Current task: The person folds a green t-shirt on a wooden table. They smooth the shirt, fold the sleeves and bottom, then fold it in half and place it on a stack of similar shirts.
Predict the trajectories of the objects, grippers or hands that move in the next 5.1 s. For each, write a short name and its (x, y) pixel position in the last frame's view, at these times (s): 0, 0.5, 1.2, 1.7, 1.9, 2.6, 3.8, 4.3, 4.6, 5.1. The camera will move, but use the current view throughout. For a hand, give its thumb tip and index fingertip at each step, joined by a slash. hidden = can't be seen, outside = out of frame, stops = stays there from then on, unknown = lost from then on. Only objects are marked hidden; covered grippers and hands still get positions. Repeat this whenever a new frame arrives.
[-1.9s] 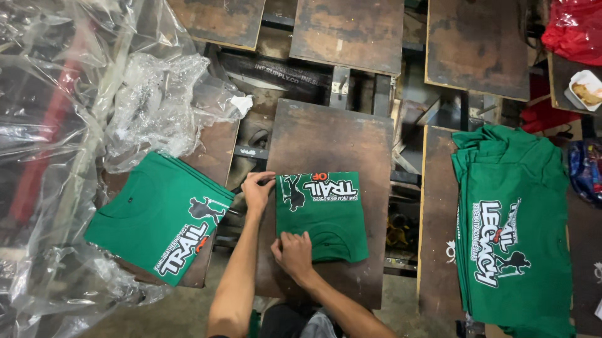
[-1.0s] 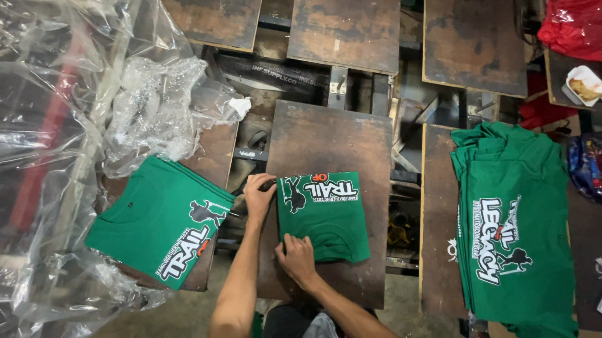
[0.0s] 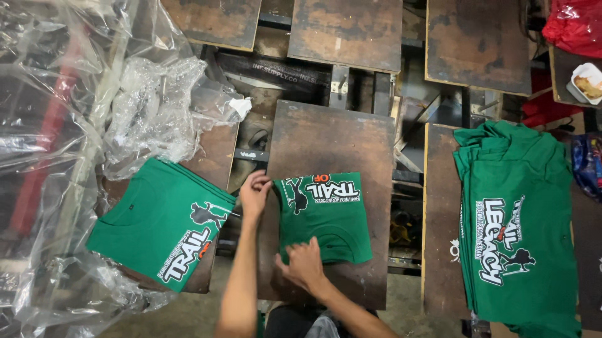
folded green printed t-shirt: (325, 218) (324, 218) (323, 218) (325, 217) (325, 217) (321, 215) (330, 221) (367, 225) (347, 239) (337, 237)
left hand: (271, 182)/(265, 171) (278, 179)/(277, 185) (276, 175)/(275, 188) (286, 170)/(270, 186) (264, 172)/(265, 177) (309, 193)/(285, 172) (357, 184)/(358, 177) (326, 227)/(324, 210) (302, 251)/(298, 241) (289, 251)/(283, 246)
right hand: (276, 255)/(290, 257) (321, 212)/(323, 211) (308, 214)/(309, 214) (299, 241)/(307, 227) (301, 235)/(307, 223) (324, 195)/(350, 169) (358, 245)/(367, 237) (415, 217)/(422, 208) (361, 189)/(363, 173) (346, 213)/(351, 198)

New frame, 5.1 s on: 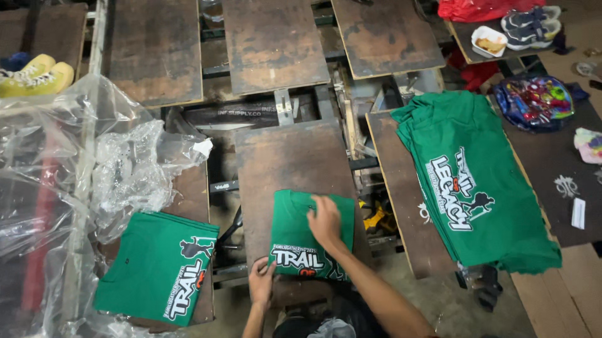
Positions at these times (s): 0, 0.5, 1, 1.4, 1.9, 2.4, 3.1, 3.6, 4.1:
left hand: (276, 261)/(270, 258) (286, 258)/(286, 253) (285, 226)/(279, 233) (284, 218)/(282, 217) (282, 243)/(273, 240) (271, 209)/(266, 210) (274, 206)/(266, 199) (269, 205)/(256, 200) (274, 237)/(270, 236)
right hand: (311, 211)/(312, 197) (341, 260)/(348, 265) (344, 235)/(354, 241) (346, 227)/(350, 227) (347, 228)/(349, 225) (337, 202)/(344, 196) (340, 192)/(342, 190) (345, 190)/(348, 185) (344, 235)/(352, 232)

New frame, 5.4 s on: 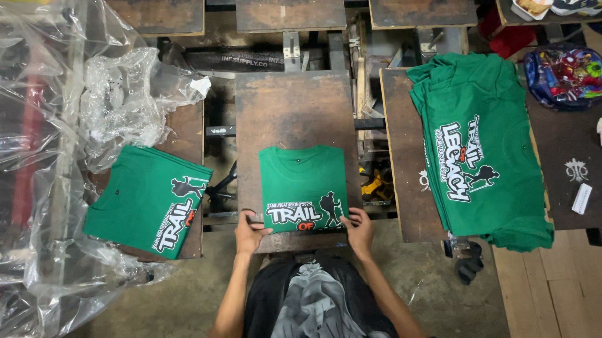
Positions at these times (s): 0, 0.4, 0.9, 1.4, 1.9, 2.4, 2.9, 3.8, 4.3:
folded green printed t-shirt: (303, 190) (303, 190) (303, 190) (304, 188) (304, 185) (304, 186) (307, 189) (220, 195) (135, 210)
left hand: (272, 230)/(255, 216) (271, 232)/(253, 217) (270, 231)/(251, 216) (299, 198)/(285, 179) (306, 176)/(295, 154) (273, 184)/(254, 179) (282, 188)/(272, 187) (186, 206)/(182, 199) (108, 241)/(105, 242)
right hand: (340, 217)/(350, 208) (341, 218)/(351, 208) (346, 219)/(354, 209) (315, 197)/(330, 176) (308, 170)/(321, 149) (335, 181)/(353, 169) (335, 184)/(345, 189) (236, 175)/(239, 163) (136, 176)/(136, 166)

